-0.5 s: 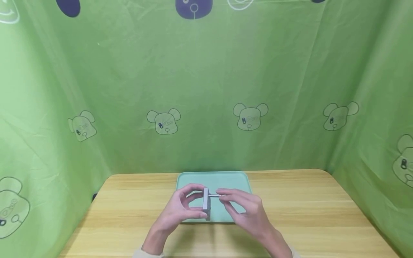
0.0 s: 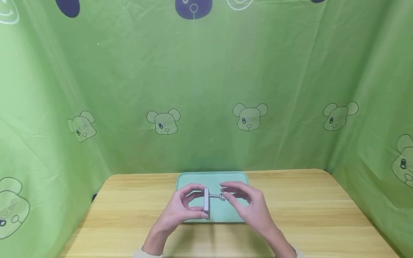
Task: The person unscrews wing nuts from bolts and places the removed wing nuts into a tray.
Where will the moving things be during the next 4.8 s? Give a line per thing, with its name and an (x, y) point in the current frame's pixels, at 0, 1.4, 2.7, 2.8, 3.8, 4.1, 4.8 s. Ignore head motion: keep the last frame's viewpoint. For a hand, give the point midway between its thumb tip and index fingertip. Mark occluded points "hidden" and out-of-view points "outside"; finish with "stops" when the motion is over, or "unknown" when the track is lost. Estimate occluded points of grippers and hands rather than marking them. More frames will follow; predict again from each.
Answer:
right hand: (233, 190) (231, 197) (230, 195) (233, 190) (232, 196) (231, 197) (230, 200)

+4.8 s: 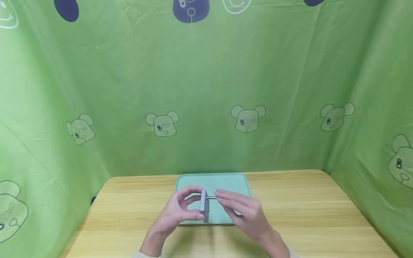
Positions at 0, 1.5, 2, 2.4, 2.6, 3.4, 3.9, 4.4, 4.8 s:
right hand: (228, 201) (232, 198) (230, 198) (228, 201) (229, 201) (232, 189) (233, 196) stops

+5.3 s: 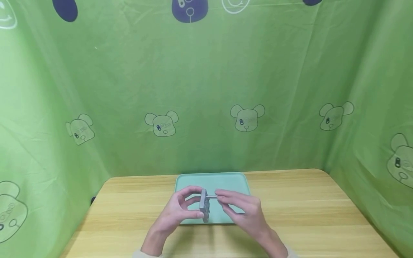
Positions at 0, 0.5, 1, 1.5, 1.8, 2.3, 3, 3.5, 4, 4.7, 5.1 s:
right hand: (228, 200) (226, 199) (231, 189) (232, 196) (231, 198) (231, 198) (228, 200) (229, 200) (227, 201) (234, 187) (232, 195)

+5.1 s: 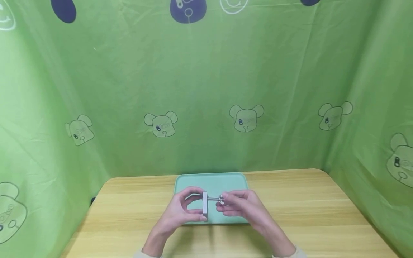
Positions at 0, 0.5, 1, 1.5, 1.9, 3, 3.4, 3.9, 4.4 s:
square metal block with bolt: (205, 205) (207, 206) (205, 206) (203, 206) (204, 205) (219, 236) (218, 239) (213, 240) (213, 242)
left hand: (215, 204) (217, 205) (215, 202) (212, 201) (214, 200) (228, 233) (225, 236) (218, 239) (216, 241)

